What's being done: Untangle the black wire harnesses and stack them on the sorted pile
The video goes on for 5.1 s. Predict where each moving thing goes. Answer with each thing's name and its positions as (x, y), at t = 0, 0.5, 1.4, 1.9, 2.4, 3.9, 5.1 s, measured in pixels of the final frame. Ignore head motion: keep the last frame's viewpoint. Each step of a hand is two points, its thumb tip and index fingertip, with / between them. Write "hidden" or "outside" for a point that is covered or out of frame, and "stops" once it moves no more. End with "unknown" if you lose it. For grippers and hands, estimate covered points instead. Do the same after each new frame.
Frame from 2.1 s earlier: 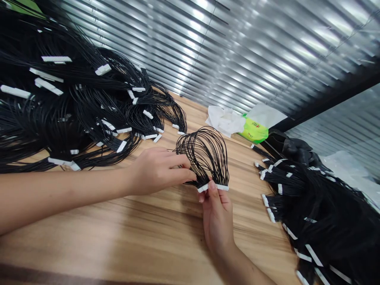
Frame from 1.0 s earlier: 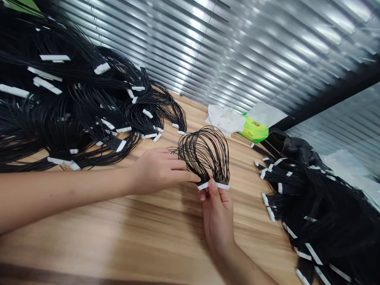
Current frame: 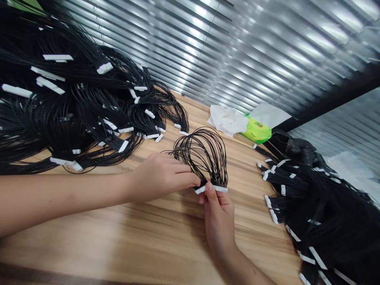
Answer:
black wire harness with white connectors: (202, 161) (200, 162) (206, 158) (207, 159) (205, 160) (204, 160) (211, 159)
left hand: (193, 181)/(195, 182) (191, 183)/(193, 183) (195, 209)/(189, 205) (190, 177)/(198, 176) (189, 177)/(201, 180) (192, 216)/(186, 206) (186, 172)/(189, 173)
right hand: (208, 183)/(201, 187) (205, 183)/(198, 189) (216, 180)/(212, 190) (216, 180)/(209, 186) (214, 181)/(207, 185) (214, 180)/(208, 187) (218, 180)/(214, 186)

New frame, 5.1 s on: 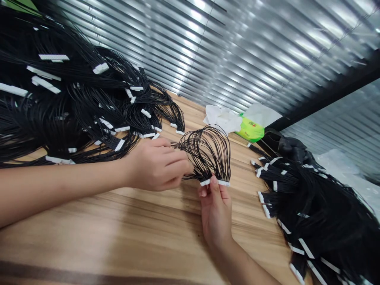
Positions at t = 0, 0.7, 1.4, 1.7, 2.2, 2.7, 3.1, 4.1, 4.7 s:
black wire harness with white connectors: (205, 157) (205, 157) (201, 158) (200, 158) (196, 158) (197, 157) stops
left hand: (181, 169)/(184, 170) (187, 166)/(186, 164) (184, 173)/(197, 176) (185, 174)/(195, 176) (187, 175)/(190, 177) (193, 202)/(182, 194) (191, 209)/(183, 204) (188, 175)/(187, 171) (184, 175)/(196, 176)
right hand: (212, 176)/(209, 183) (213, 176)/(210, 183) (208, 177)/(202, 181) (206, 178)/(199, 182) (201, 179)/(195, 181) (206, 177)/(200, 180) (211, 176)/(206, 182) (209, 177)/(202, 177) (208, 177)/(203, 181)

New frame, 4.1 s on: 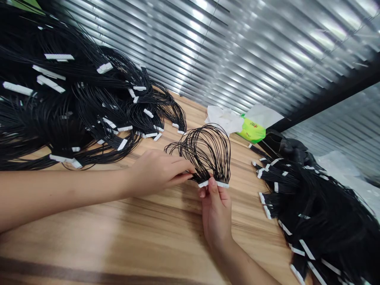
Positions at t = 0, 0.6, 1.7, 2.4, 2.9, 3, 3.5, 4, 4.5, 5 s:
black wire harness with white connectors: (204, 157) (202, 158) (196, 159) (201, 157) (198, 157) (198, 157) (200, 156) (207, 156) (205, 157) (204, 157)
left hand: (190, 175)/(189, 171) (186, 175)/(198, 176) (190, 179)/(193, 176) (190, 172)/(186, 173) (182, 230)/(176, 219) (183, 223)/(179, 221) (193, 212)/(188, 200) (188, 156)/(188, 155) (187, 159)/(186, 161) (190, 162)/(186, 162)
right hand: (211, 177)/(204, 177) (210, 177)/(204, 181) (201, 179)/(194, 180) (210, 177)/(202, 177) (212, 177)/(205, 174) (212, 177)/(204, 174) (211, 177)/(205, 178) (215, 177)/(210, 180) (214, 177)/(208, 176) (212, 177)/(204, 176)

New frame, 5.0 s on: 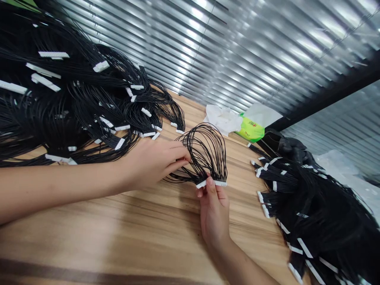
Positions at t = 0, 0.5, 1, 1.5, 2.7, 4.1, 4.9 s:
black wire harness with white connectors: (202, 156) (203, 156) (207, 155) (208, 155) (206, 154) (210, 155) (210, 156)
left hand: (188, 161)/(184, 161) (190, 168)/(190, 168) (189, 169)/(188, 171) (191, 168)/(190, 167) (186, 182)/(194, 182) (188, 191)/(197, 190) (189, 191)/(194, 186)
right hand: (210, 176)/(203, 175) (205, 178)/(199, 178) (207, 179)/(198, 184) (209, 180)/(202, 180) (216, 177)/(207, 181) (215, 184)/(205, 182) (212, 185)/(205, 181)

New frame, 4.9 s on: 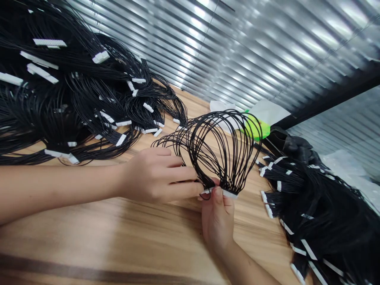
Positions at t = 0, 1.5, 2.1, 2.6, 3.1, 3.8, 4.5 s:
black wire harness with white connectors: (215, 154) (216, 155) (207, 153) (204, 154) (208, 153) (209, 152) (212, 151)
left hand: (192, 191)/(198, 185) (192, 168)/(197, 172) (193, 171)/(193, 169) (193, 173)/(193, 168) (197, 205)/(177, 189) (191, 156)/(191, 154) (193, 172)/(199, 172)
right hand: (216, 184)/(209, 180) (210, 184)/(202, 186) (215, 175)/(208, 173) (212, 175)/(205, 172) (217, 174)/(212, 172) (215, 176)/(211, 174) (213, 180)/(205, 177)

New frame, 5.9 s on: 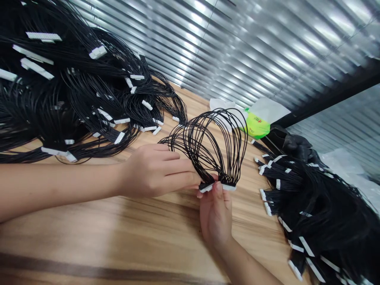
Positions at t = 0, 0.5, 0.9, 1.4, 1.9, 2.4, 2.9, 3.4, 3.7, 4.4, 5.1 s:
black wire harness with white connectors: (211, 150) (210, 151) (207, 150) (204, 151) (201, 154) (202, 156) (200, 154) (197, 153) (199, 154) (176, 178) (173, 181)
left hand: (192, 184)/(197, 178) (193, 183)/(195, 179) (192, 176)/(193, 173) (188, 171)/(199, 173) (192, 173)/(193, 171) (196, 181)/(183, 172) (189, 163)/(176, 154) (183, 211)/(177, 203) (191, 178)/(195, 178) (193, 154)/(196, 151) (192, 166)/(191, 170)
right hand: (217, 180)/(207, 181) (216, 180)/(207, 180) (214, 174)/(209, 171) (212, 175)/(205, 172) (207, 176)/(199, 173) (208, 176)/(198, 173) (212, 173)/(207, 170) (212, 174)/(204, 173) (211, 174)/(203, 172) (194, 183)/(184, 181) (193, 185)/(183, 183)

